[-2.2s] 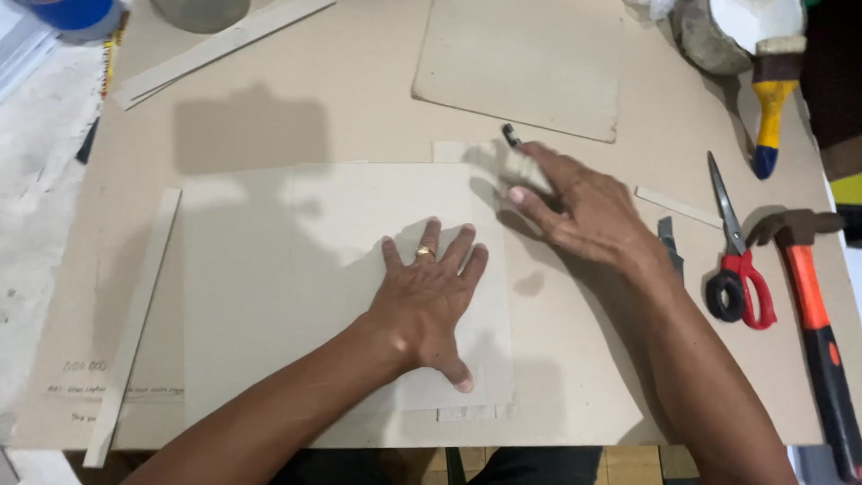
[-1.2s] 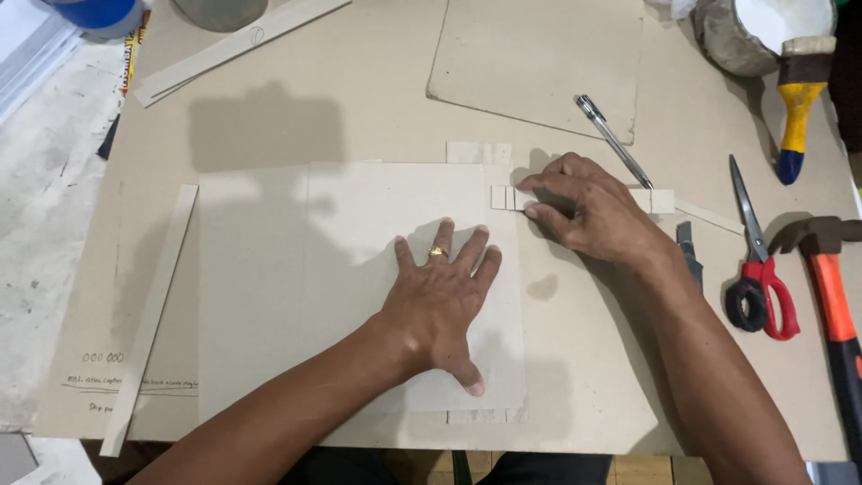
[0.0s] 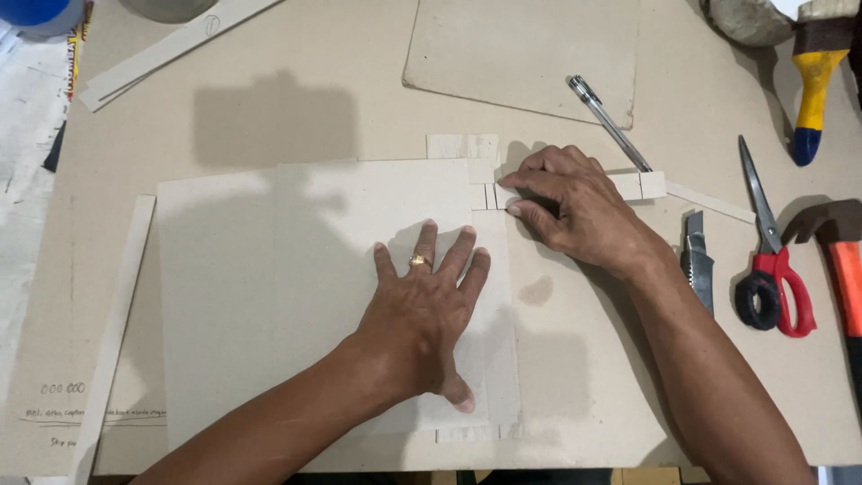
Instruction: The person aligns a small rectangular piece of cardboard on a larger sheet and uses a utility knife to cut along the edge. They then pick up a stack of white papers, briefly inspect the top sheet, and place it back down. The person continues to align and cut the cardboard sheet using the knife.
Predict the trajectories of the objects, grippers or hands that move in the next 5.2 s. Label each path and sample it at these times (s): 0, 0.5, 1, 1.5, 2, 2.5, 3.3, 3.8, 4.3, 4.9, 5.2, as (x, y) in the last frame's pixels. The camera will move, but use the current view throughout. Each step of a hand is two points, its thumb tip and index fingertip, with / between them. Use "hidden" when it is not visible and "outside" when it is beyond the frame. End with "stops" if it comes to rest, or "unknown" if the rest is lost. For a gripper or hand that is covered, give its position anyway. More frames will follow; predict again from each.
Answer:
short cardboard gauge strip with pen marks: (568, 191) (568, 191) (567, 191) (567, 192) (570, 192) (607, 397) (594, 396) (595, 396) (594, 398) (579, 439) (576, 436)
left hand: (466, 413)/(481, 255) (466, 412)/(483, 253) (465, 413)/(482, 252) (466, 413)/(482, 253) (464, 405)/(482, 250) (475, 414)/(484, 256) (491, 418)/(482, 260) (489, 416)/(482, 259) (485, 422)/(482, 256) stops
right hand: (510, 210)/(500, 185) (511, 210)/(501, 186) (511, 209)/(501, 186) (510, 211)/(501, 186) (511, 208)/(502, 180) (547, 421)/(531, 378) (529, 412)/(519, 378) (530, 414)/(520, 380) (529, 416)/(520, 379) (530, 415)/(551, 439) (530, 410)/(574, 452)

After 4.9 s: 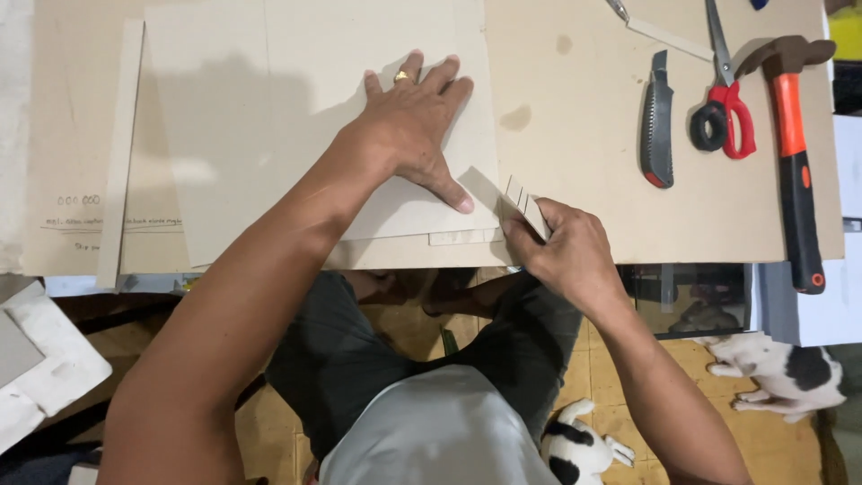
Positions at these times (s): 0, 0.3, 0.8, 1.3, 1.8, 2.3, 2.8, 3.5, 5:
short cardboard gauge strip with pen marks: (551, 238) (548, 233) (543, 234) (582, 218) (563, 192) (564, 194) (564, 195) (564, 197) (602, 75)
large cardboard sheet: (366, 115) (367, 112) (366, 112) (369, 114) (375, 110) (375, 112) (375, 110) (376, 108) (370, 93)
left hand: (466, 218)/(465, 89) (466, 218)/(467, 85) (467, 220)/(468, 86) (466, 218)/(467, 85) (474, 217)/(467, 83) (481, 189)/(466, 82) (480, 189)/(465, 82) (480, 190)/(465, 84) (469, 201)/(460, 73)
right hand: (510, 223)/(527, 244) (509, 220)/(546, 245) (516, 235)/(545, 243) (526, 211)/(523, 190) (506, 216)/(493, 188) (508, 217)/(498, 188) (507, 219)/(499, 192) (508, 218)/(499, 191) (546, 94)/(540, 68)

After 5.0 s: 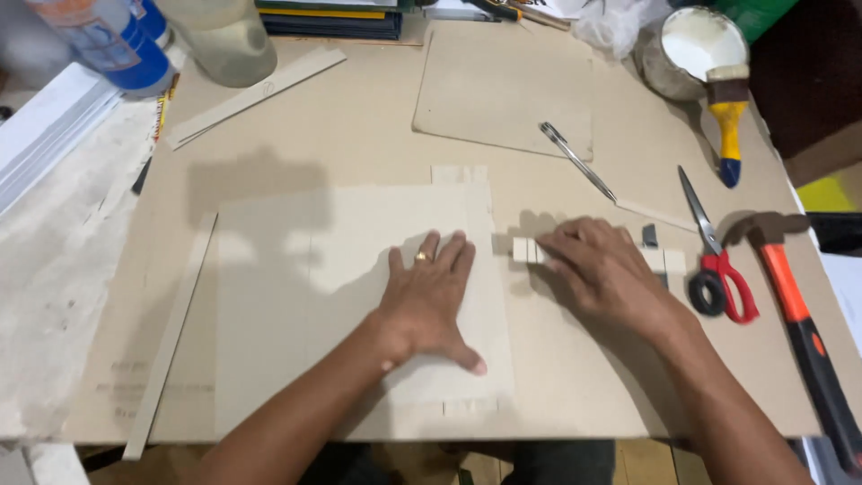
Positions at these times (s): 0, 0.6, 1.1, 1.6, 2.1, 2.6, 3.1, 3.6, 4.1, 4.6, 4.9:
short cardboard gauge strip with pen marks: (598, 255) (542, 193) (542, 193) (542, 194) (569, 185) stops
gray utility knife: (656, 267) (656, 267) (656, 267) (656, 267) (642, 285) (627, 306) (542, 290) (492, 228) (484, 225) (485, 251) (494, 347)
large cardboard sheet: (393, 290) (394, 280) (398, 271) (395, 278) (387, 297) stops
left hand: (481, 378)/(472, 256) (484, 381)/(470, 250) (482, 372)/(471, 253) (481, 383)/(472, 254) (463, 358)/(467, 254) (472, 367)/(464, 240) (469, 364)/(461, 238) (462, 362)/(460, 235) (463, 365)/(459, 232) (461, 363)/(461, 237) (457, 361)/(457, 238)
right hand: (549, 270)/(542, 246) (497, 209)/(487, 193) (495, 207)/(486, 193) (498, 206)/(487, 193) (594, 235)/(612, 211) (614, 333)/(637, 289) (537, 324)/(549, 277) (487, 247)/(495, 212) (479, 238)/(488, 206) (485, 276)/(487, 234) (490, 380)/(496, 334)

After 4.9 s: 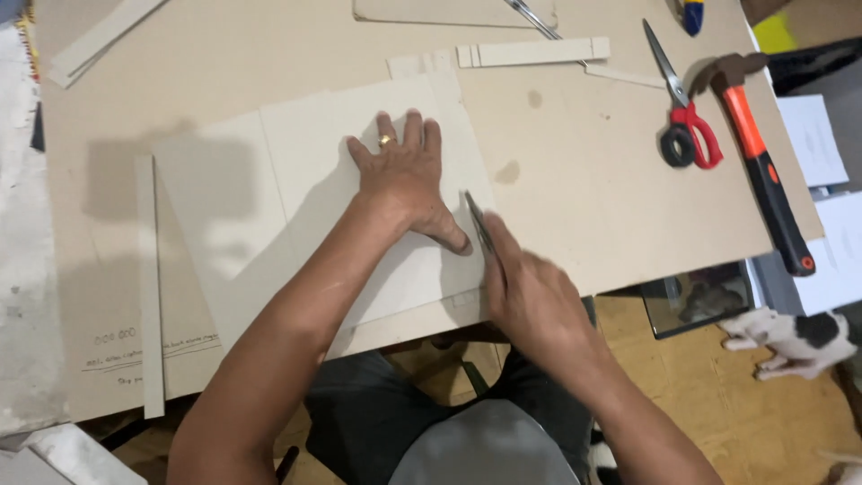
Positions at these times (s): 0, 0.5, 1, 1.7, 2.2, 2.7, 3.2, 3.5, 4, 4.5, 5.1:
gray utility knife: (483, 236) (513, 324) (527, 222) (451, 115) (454, 128) (508, 305) (550, 281) (467, 127) (449, 118) (476, 209) (537, 325)
right hand: (491, 260)/(486, 218) (524, 375)/(524, 313) (533, 253)/(539, 207) (455, 128)/(455, 95) (456, 140)/(450, 110) (518, 352)/(518, 295) (559, 320)/(564, 260) (475, 147)/(472, 108) (452, 129)/(451, 96) (480, 228)/(472, 198) (553, 365)/(545, 310)

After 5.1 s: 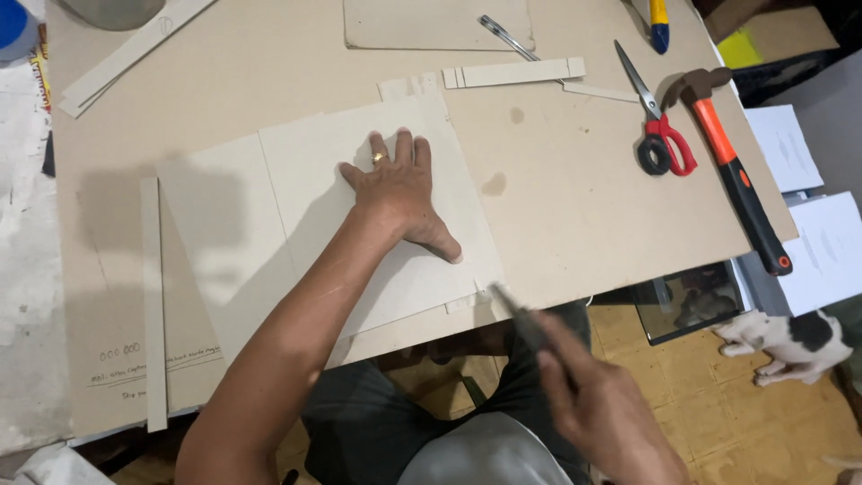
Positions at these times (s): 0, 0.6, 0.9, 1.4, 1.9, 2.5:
gray utility knife: (529, 329) (456, 278) (435, 265) (449, 241) (549, 217) (628, 209)
large cardboard sheet: (365, 216) (341, 216) (342, 216) (353, 215) stops
long cardboard spine strip: hidden hidden (444, 181) (444, 181) (438, 182) (424, 193)
left hand: (453, 264)/(419, 141) (443, 254)/(416, 143) (462, 256)/(425, 171) (467, 261)/(477, 230) (499, 227)/(482, 231) (471, 225)/(463, 208)
right hand: (544, 364)/(534, 311) (481, 310)/(478, 266) (483, 308)/(480, 268) (481, 287)/(488, 255) (602, 248)/(574, 203) (805, 316)/(794, 317)

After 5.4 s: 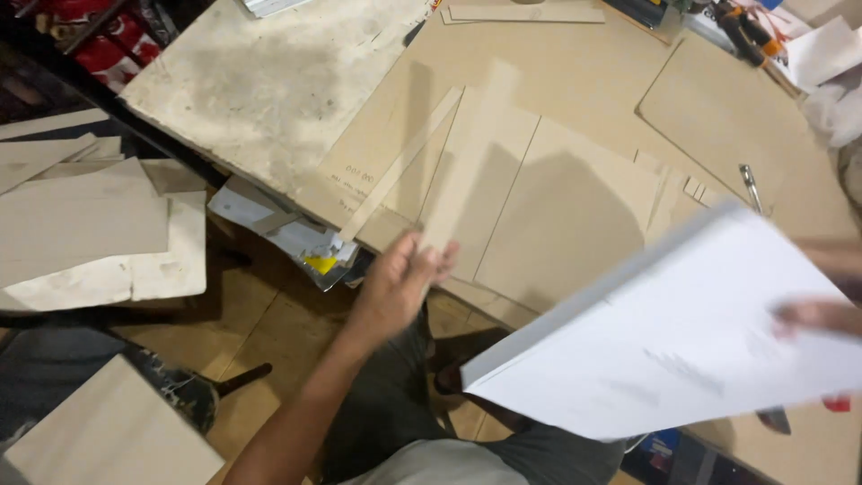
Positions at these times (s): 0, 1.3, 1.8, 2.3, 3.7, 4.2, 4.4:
long cardboard spine strip: (466, 168) (494, 160) (495, 156) (491, 186) (510, 193) stops
stack of white printed papers: (687, 337) (573, 224) (570, 219) (572, 217) (610, 239) (603, 233) (601, 232)
left hand: (440, 252)/(450, 255) (462, 222)/(459, 246) (453, 220)/(464, 207) (468, 211)/(465, 206) (509, 216)/(502, 205) (500, 237)/(500, 206) (500, 233)/(509, 202)
right hand: (771, 285)/(742, 274) (563, 339)/(596, 281) (556, 329)/(590, 275) (554, 325)/(593, 276) (576, 339)/(624, 272) (614, 327)/(643, 267) (610, 310)/(628, 264)

